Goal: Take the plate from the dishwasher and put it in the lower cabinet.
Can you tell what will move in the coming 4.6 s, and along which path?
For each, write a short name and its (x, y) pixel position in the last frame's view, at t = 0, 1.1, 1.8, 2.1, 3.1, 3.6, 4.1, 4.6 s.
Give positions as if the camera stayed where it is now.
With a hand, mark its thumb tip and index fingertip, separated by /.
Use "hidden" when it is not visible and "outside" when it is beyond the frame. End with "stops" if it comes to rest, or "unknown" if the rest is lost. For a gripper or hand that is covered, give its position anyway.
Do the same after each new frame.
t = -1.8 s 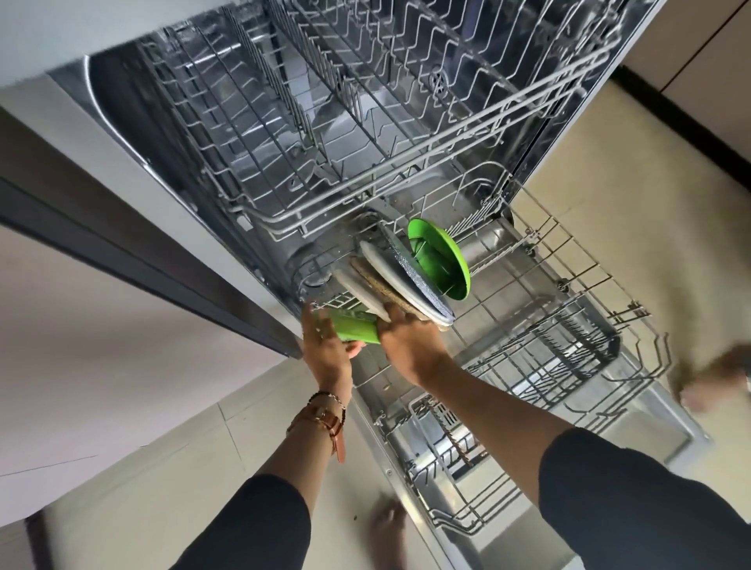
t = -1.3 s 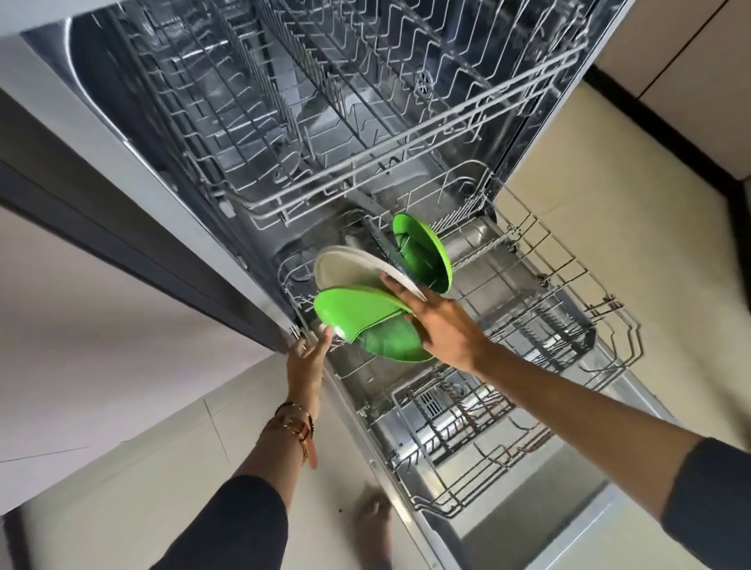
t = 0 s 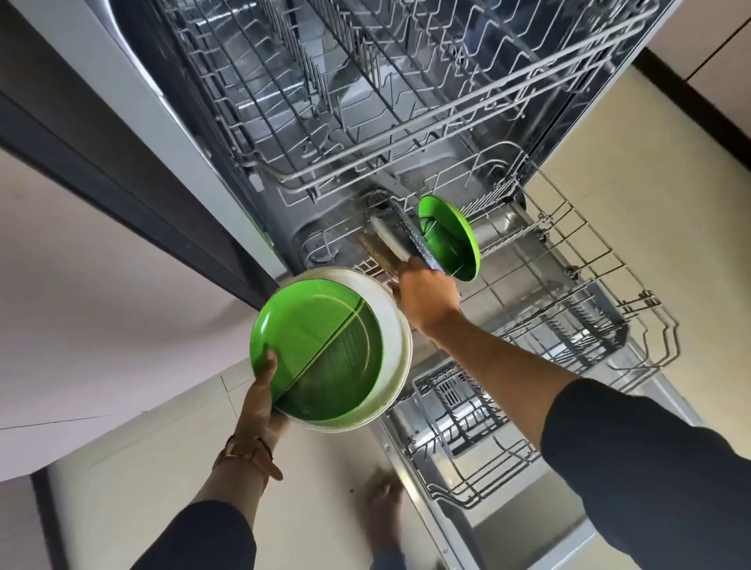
green leaf-pattern plate: (317, 349) (325, 398) hidden hidden hidden hidden hidden hidden
cream plate: (381, 341) (288, 328) hidden hidden hidden hidden hidden hidden
brown speckled plate: (383, 256) (401, 327) (372, 361) (364, 369) (342, 383) (321, 395) hidden hidden
white speckled plate: (393, 241) (393, 241) (393, 241) (393, 241) (454, 233) (411, 356) (381, 360) (364, 376)
left hand: (274, 351)/(296, 345) (300, 347)/(310, 354) (332, 366)/(336, 341) (333, 383)/(327, 359) (304, 400)/(311, 369) (333, 372)/(339, 352) (338, 369)/(340, 348) (322, 384)/(327, 357)
right hand: (402, 279)/(402, 267) (473, 271)/(460, 270) (399, 344)/(432, 296) (402, 313)/(415, 302) (516, 184)/(512, 183) (472, 300)/(464, 286) (418, 314)/(434, 290) (444, 251)/(442, 238)

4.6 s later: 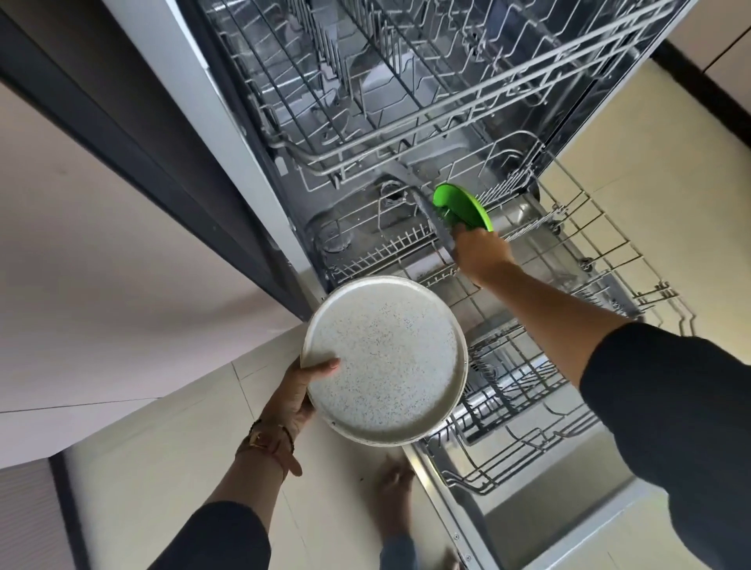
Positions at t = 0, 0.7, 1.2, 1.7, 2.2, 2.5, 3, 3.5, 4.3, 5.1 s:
white speckled plate: (385, 361) (371, 364) (330, 368) (326, 382) (341, 388) (368, 398) (388, 424) hidden hidden hidden
dark gray speckled plate: (435, 221) (501, 343) (431, 340) (402, 318) (440, 338) (458, 366) (701, 310) outside hidden hidden
green leaf-pattern plate: (464, 212) (464, 212) (464, 212) (462, 224) (574, 205) (534, 308) (502, 378) (414, 487) outside outside
pink cabinet door: (111, 282) (111, 282) (111, 282) (111, 282) (111, 282) (111, 282) (111, 282) (111, 282) (111, 282) outside
left hand: (342, 368)/(344, 343) (376, 358)/(375, 341) (357, 343)/(364, 331) (344, 346)/(352, 328) (360, 355)/(365, 338) (387, 357)/(386, 337) (410, 378)/(411, 351) (307, 442)/(341, 458) outside outside
right hand: (462, 239)/(460, 226) (536, 268)/(528, 261) (490, 242)/(494, 249) (484, 232)/(489, 211) (643, 189)/(628, 201) (585, 267)/(566, 256) (549, 319)/(556, 280) (438, 393)/(458, 339) unknown

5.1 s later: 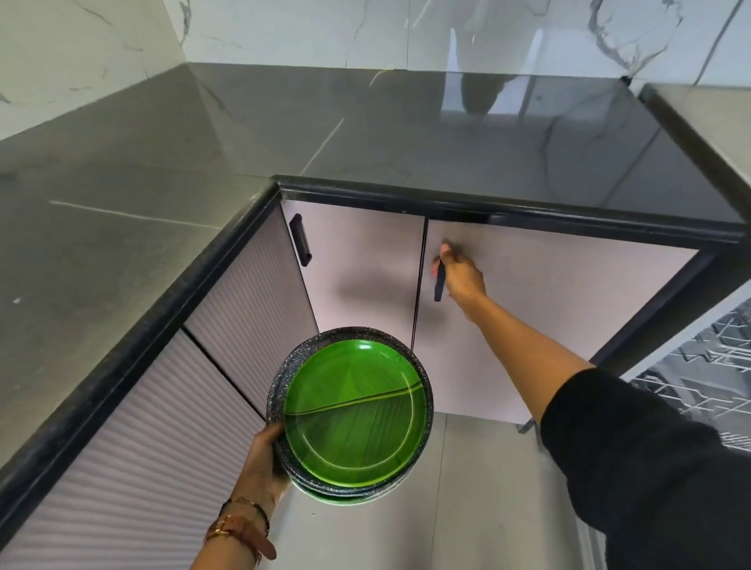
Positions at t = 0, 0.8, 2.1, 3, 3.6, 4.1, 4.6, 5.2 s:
green leaf-pattern plate: (346, 502) (389, 543) hidden hidden hidden hidden hidden hidden
dark gray speckled plate: (282, 390) (304, 419) (451, 298) (472, 312) (487, 299) (510, 310) stops
green leaf-pattern plate: (356, 413) (390, 435) (502, 322) (491, 291) (498, 272) (504, 272) stops
pink cabinet door: (528, 311) (595, 400) (682, 419) (682, 419) (682, 419) (682, 419) (624, 405) (572, 396)
left hand: (292, 418)/(312, 423) (319, 458)/(337, 452) (461, 315)/(465, 308) (456, 286)/(457, 288) (459, 282)/(444, 284) (600, 304)/(574, 316) outside outside
right hand: (446, 241)/(433, 271) (684, 481)/(673, 503) (525, 321)/(554, 316) (516, 282)/(537, 282) (525, 271)/(560, 273) (623, 292)/(638, 287) outside outside/(717, 509)

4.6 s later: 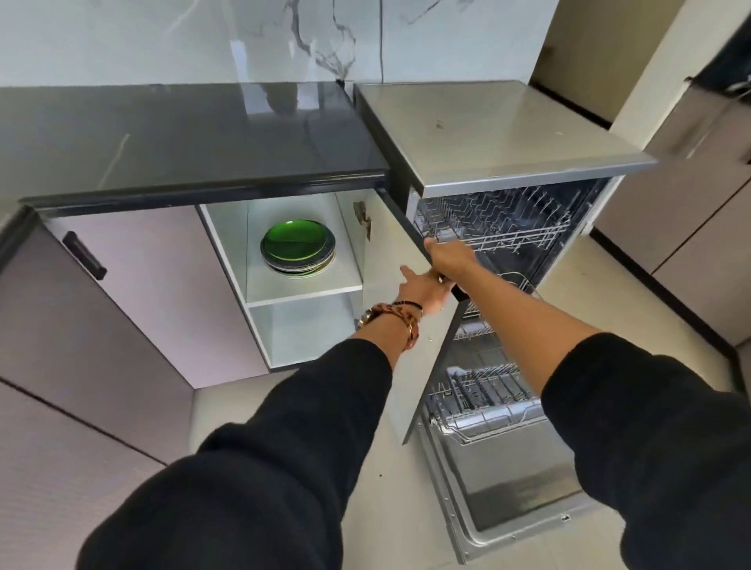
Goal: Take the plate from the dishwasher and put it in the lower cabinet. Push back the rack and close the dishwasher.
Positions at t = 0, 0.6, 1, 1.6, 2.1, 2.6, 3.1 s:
pink cabinet door: (408, 306) (378, 314) (330, 299) (320, 289) (319, 290) (271, 287) (271, 287)
left hand: (446, 282)/(430, 274) (394, 295)/(390, 272) (267, 290)/(285, 252) (228, 249)/(253, 220) (238, 247)/(255, 216) (437, 364)/(455, 337) (539, 403)/(545, 385)
right hand: (426, 239)/(439, 255) (394, 301)/(378, 315) (266, 300)/(267, 305) (230, 252)/(233, 255) (247, 244)/(251, 250) (491, 356)/(491, 355) (559, 395)/(546, 385)

